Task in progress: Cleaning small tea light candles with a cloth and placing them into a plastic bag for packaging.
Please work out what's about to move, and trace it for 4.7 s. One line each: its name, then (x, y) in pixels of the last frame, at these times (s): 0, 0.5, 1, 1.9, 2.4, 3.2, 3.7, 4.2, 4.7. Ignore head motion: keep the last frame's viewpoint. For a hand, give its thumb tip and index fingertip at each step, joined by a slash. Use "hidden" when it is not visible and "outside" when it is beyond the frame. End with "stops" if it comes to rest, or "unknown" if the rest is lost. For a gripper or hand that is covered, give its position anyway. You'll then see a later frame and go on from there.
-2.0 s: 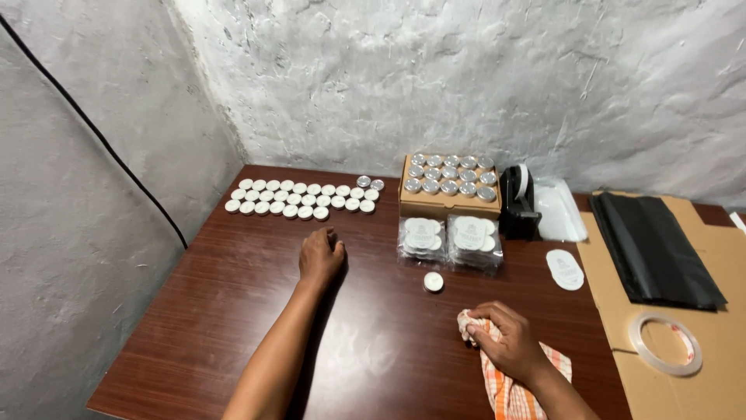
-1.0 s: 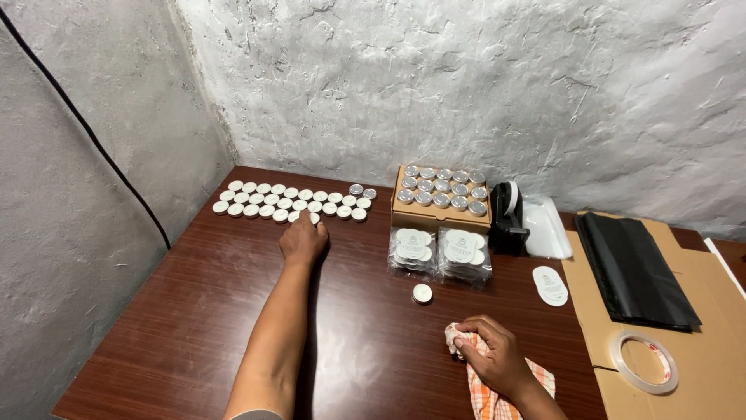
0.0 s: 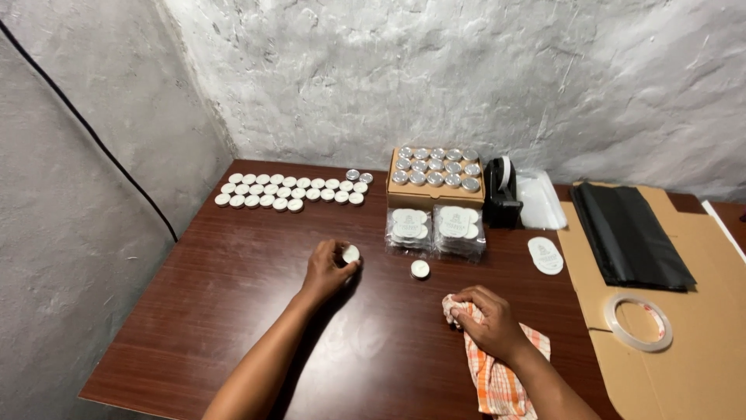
white tea light candle in metal cup: (351, 253) (396, 284) (412, 299) (423, 309) (424, 311) (425, 316) (426, 315) (423, 303) (419, 301)
orange and white checked cloth: (495, 356) (495, 366) (496, 363) (488, 358) (489, 357) (488, 365) stops
left hand: (356, 263)/(346, 249) (398, 298)/(392, 276) (411, 311)/(408, 288) (419, 324)/(418, 300) (418, 330)/(422, 307) (422, 330)/(424, 297) (423, 328)/(429, 301) (423, 317)/(421, 293) (421, 311)/(413, 294)
right hand: (454, 311)/(454, 302) (451, 310)/(452, 299) (451, 309)/(450, 299) (442, 320)/(439, 309) (435, 323)/(422, 314) (433, 312)/(423, 302) (435, 309)/(425, 303) (433, 320)/(427, 307) (430, 320)/(433, 312)

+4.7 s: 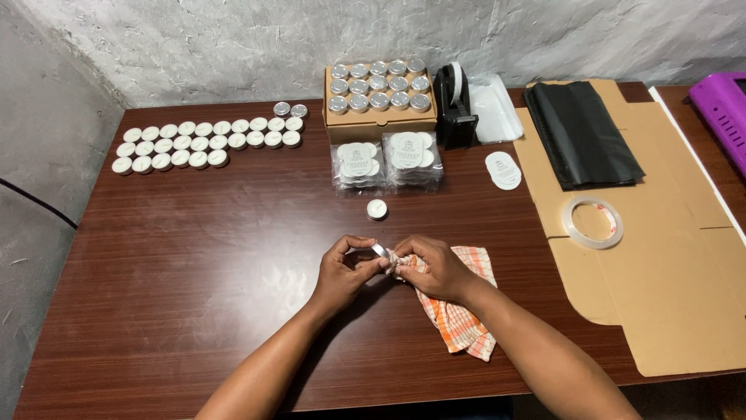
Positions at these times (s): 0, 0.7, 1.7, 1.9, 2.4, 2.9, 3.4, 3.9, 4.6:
white tea light candle in metal cup: (380, 251) (388, 261) (392, 267) (391, 266) (387, 264) (381, 250) (379, 245) (383, 252) (385, 257)
left hand: (383, 260)/(372, 243) (391, 273)/(384, 248) (396, 281)/(389, 243) (394, 280)/(388, 246) (388, 275)/(388, 245) (380, 260)/(381, 235) (379, 255)/(376, 231) (385, 262)/(378, 239) (389, 269)/(383, 239)
right hand: (394, 269)/(396, 260) (399, 266)/(396, 260) (401, 254)/(391, 253) (401, 254)/(390, 251) (404, 252)/(391, 250) (399, 260)/(392, 250) (394, 269)/(391, 259) stops

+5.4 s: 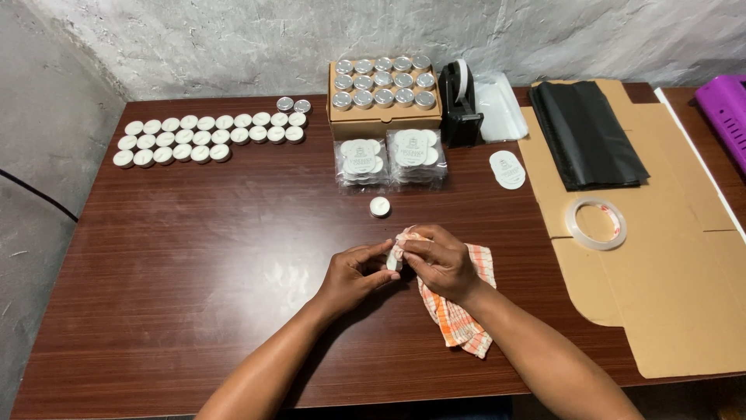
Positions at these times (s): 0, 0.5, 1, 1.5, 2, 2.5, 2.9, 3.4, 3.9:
white tea light candle in metal cup: (393, 261) (391, 257) (387, 250) (379, 242) (385, 247) stops
left hand: (398, 275)/(391, 238) (391, 270)/(382, 230) (382, 258)/(384, 232) (378, 248)/(378, 224) (385, 255)/(382, 231) (390, 260)/(386, 234) (392, 261)/(388, 235) (387, 255)/(382, 232) (386, 256)/(382, 231)
right hand: (403, 251)/(403, 248) (402, 256)/(392, 243) (404, 261)/(392, 239) (398, 263)/(393, 248) (396, 266)/(391, 253) (399, 260)/(394, 246) stops

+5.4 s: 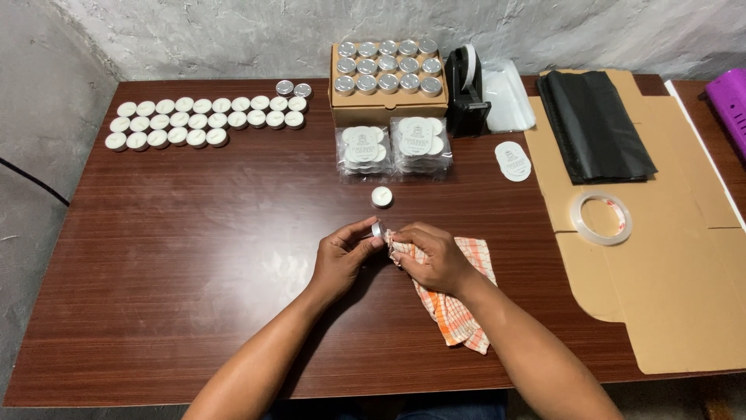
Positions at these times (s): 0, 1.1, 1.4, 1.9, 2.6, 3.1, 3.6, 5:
white tea light candle in metal cup: (378, 231) (384, 236) (384, 237) (386, 239) (382, 232) (381, 230) (385, 235) (359, 213)
left hand: (377, 240)/(372, 216) (384, 245)/(378, 220) (384, 246)/(381, 221) (388, 248)/(385, 221) (380, 243)/(376, 217) (384, 241)/(376, 217) (387, 246)/(380, 220) (362, 225)/(349, 197)

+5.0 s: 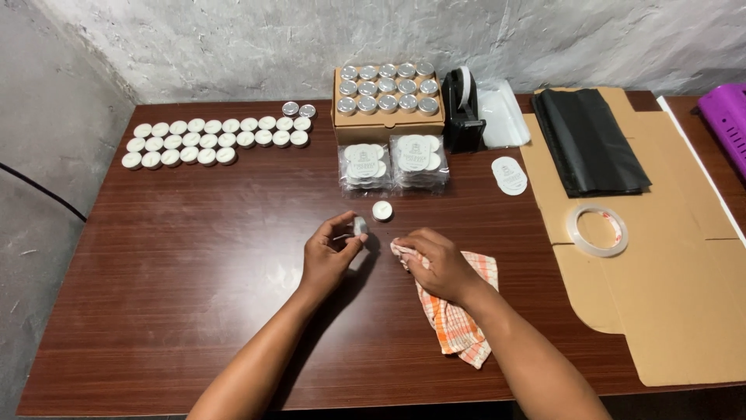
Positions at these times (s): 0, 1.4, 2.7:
white tea light candle in metal cup: (360, 226) (357, 211) (355, 216)
orange and white checked cloth: (455, 308) (465, 303) (457, 276)
left hand: (363, 237)/(350, 211) (364, 219)/(355, 196) (251, 185)/(247, 176)
right hand: (405, 257)/(398, 245) (421, 251)/(412, 239) (423, 251)/(413, 240)

